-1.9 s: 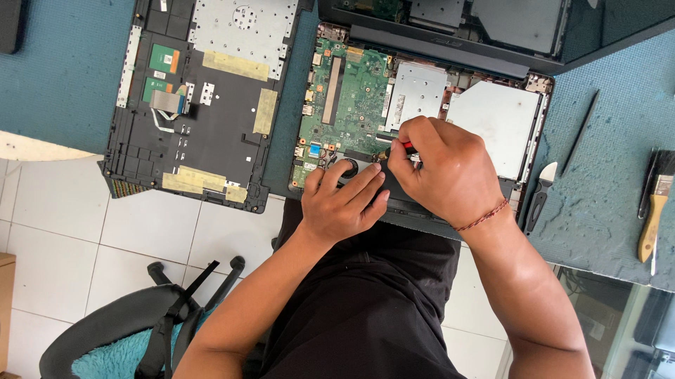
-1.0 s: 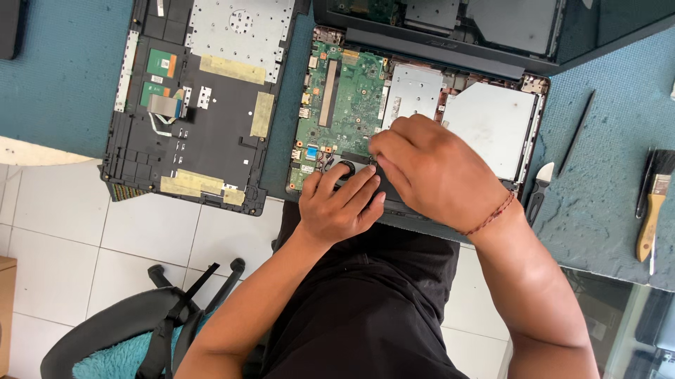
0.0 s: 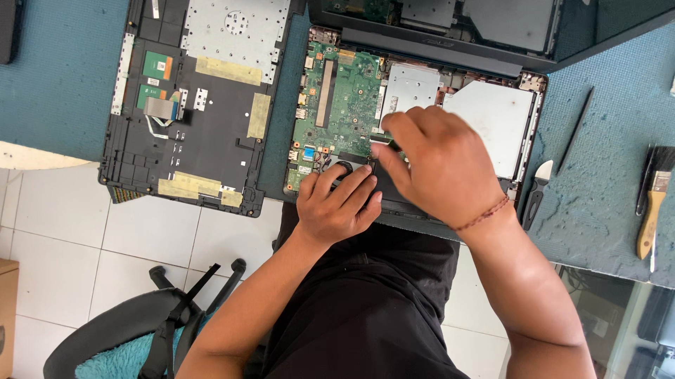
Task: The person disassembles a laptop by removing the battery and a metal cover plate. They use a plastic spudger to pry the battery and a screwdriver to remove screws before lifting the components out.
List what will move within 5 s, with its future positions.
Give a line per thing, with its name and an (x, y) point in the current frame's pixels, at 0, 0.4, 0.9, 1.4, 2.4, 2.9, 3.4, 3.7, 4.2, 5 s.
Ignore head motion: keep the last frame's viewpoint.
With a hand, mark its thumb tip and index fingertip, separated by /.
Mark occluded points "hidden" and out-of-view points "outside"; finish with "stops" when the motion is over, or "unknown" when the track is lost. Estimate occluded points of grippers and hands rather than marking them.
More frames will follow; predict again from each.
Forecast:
black and red screwdriver: (382, 151) (382, 145) (379, 148) (379, 157) (389, 151) (396, 156) (429, 169) (434, 184) (431, 187) (429, 195)
left hand: (379, 192)/(374, 180) (380, 191)/(373, 180) (379, 190)/(373, 179) (380, 190)/(373, 180) (379, 191)/(373, 179) (380, 190)/(374, 180) (368, 186)/(369, 183) (381, 191)/(374, 182) (382, 191)/(383, 193) (402, 196)/(408, 188)
right hand: (378, 143)/(390, 131) (380, 141)/(391, 133) (381, 140)/(394, 138) (385, 151)/(385, 146) (393, 148)/(396, 144) (396, 152)/(398, 151) (442, 163)/(447, 162) (449, 176)/(454, 177) (444, 178)/(448, 179) (439, 185)/(444, 188)

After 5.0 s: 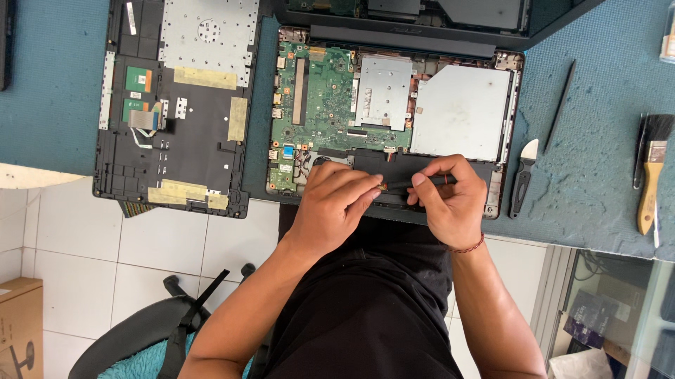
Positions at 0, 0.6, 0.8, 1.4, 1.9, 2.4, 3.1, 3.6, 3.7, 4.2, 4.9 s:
black and red screwdriver: (409, 184) (411, 182) (412, 184) (452, 159) (422, 181) (384, 167) (366, 175) (350, 182) (347, 182) (346, 185) (345, 188)
left hand: (376, 187)/(381, 178) (379, 190)/(385, 189) (378, 194)/(388, 194) (311, 170)/(310, 157) (341, 182)/(335, 176) (365, 212)/(340, 189) (368, 218)/(340, 186) (364, 210)/(339, 185) (364, 211)/(339, 186) (361, 209)/(337, 183) (359, 207)/(340, 181)
right hand: (418, 174)/(423, 176) (424, 174)/(429, 176) (427, 176)/(430, 178) (465, 167)/(479, 172) (419, 188)/(428, 171) (362, 175)/(383, 145) (357, 169)/(366, 164) (351, 180)/(365, 169) (348, 181)/(366, 173) (336, 188)/(358, 176) (350, 187)/(357, 182)

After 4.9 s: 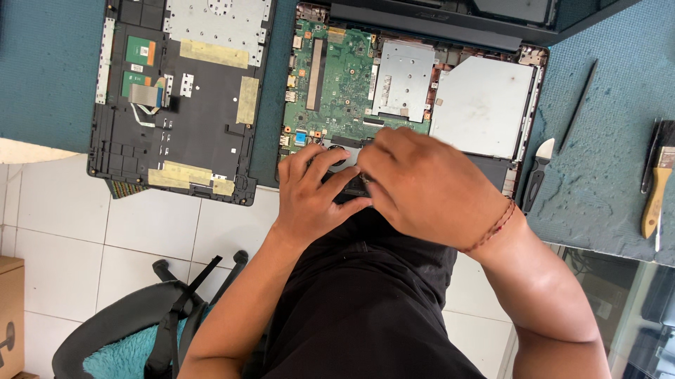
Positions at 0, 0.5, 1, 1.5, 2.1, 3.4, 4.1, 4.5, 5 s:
left hand: (376, 198)/(355, 171) (379, 198)/(356, 170) (377, 197)/(359, 170) (370, 182)/(358, 173) (377, 195)/(354, 174) stops
right hand: (371, 177)/(378, 173) (358, 165)/(376, 158) (369, 174)/(362, 171) (358, 180)/(364, 163) (370, 181)/(365, 180) (357, 172)/(372, 156) (362, 169)/(383, 160) (372, 170)/(378, 169) (353, 179)/(377, 165)

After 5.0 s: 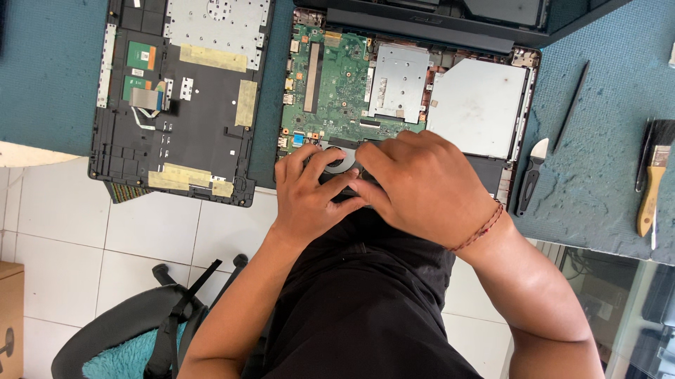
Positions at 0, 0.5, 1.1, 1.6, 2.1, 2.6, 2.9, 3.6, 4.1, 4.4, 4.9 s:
black and red screwdriver: (365, 172) (368, 171) (410, 170) (441, 191) (458, 195) (470, 202) (549, 194) (596, 200) (543, 187) (551, 186) (549, 176)
black-handled pry knife: (532, 175) (532, 175) (532, 175) (532, 175) (532, 175) (532, 175) (532, 175) (587, 180) (578, 183) stops
left hand: (376, 192)/(355, 174) (375, 199)/(354, 175) (374, 197)/(354, 175) (390, 198)/(388, 191) (426, 199)/(431, 202) (449, 196)/(454, 193) (498, 199)/(505, 179) (550, 216)/(562, 183) (459, 198)/(467, 172) (454, 200)/(457, 180) (456, 190)/(456, 156)
right hand: (349, 179)/(373, 165) (372, 170)/(378, 163) (397, 168)/(407, 160) (454, 178)/(460, 180) (472, 175)/(468, 188) (465, 206)/(473, 207) (544, 196)/(540, 185) (585, 197)/(591, 192) (535, 182)/(543, 176) (538, 180)/(554, 175) (539, 156)/(538, 150)

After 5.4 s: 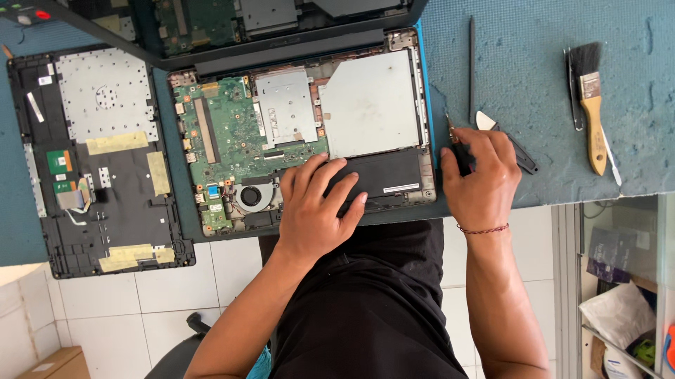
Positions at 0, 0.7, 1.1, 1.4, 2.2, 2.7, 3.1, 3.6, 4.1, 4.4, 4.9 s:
black and red screwdriver: (461, 154) (443, 161) (431, 156) stops
flat black laptop battery: (369, 175) (369, 175) (369, 175) (369, 175) (369, 175) (369, 175) (355, 177) stops
left hand: (365, 192)/(356, 177) (291, 217)/(274, 199) (294, 227)/(279, 210) (299, 225)/(284, 210) (321, 236)/(295, 209) (324, 239)/(293, 212) (294, 192)/(272, 175) (280, 188)/(271, 178) (271, 181)/(269, 178) (276, 185)/(272, 178) (280, 181)/(278, 174)
right hand: (449, 150)/(456, 132) (449, 159)/(453, 147) (422, 176)/(429, 162) (410, 177)/(424, 159) (391, 183)/(423, 155) (392, 183)/(425, 156) (397, 182)/(425, 156) (398, 181)/(423, 156) (397, 180)/(424, 156) (398, 178)/(424, 156) (404, 176)/(426, 154)

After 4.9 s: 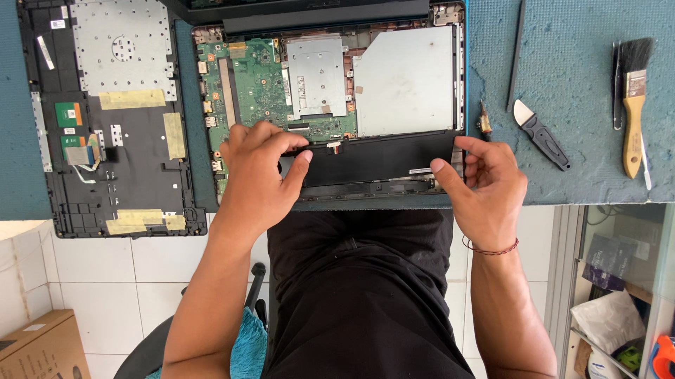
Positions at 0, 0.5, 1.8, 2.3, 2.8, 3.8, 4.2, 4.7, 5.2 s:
flat black laptop battery: (376, 159) (377, 159) (382, 189) (385, 161) (379, 202) (557, 85) (589, 29) (566, 20) (594, 25)
left hand: (305, 155)/(304, 148) (310, 152)/(307, 147) (289, 194)/(297, 198) (293, 169)/(270, 153) (378, 213)/(376, 175) (554, 100)/(536, 84) (555, 78)/(550, 62) (518, 105)/(530, 59) (423, 194)/(417, 170)
right hand: (434, 162)/(459, 140) (439, 159)/(462, 143) (443, 186)/(463, 181) (429, 190)/(417, 168) (401, 193)/(399, 197) (508, 139)/(577, 104) (558, 66)/(619, 39) (539, 54)/(590, 31) (485, 149)/(514, 130)

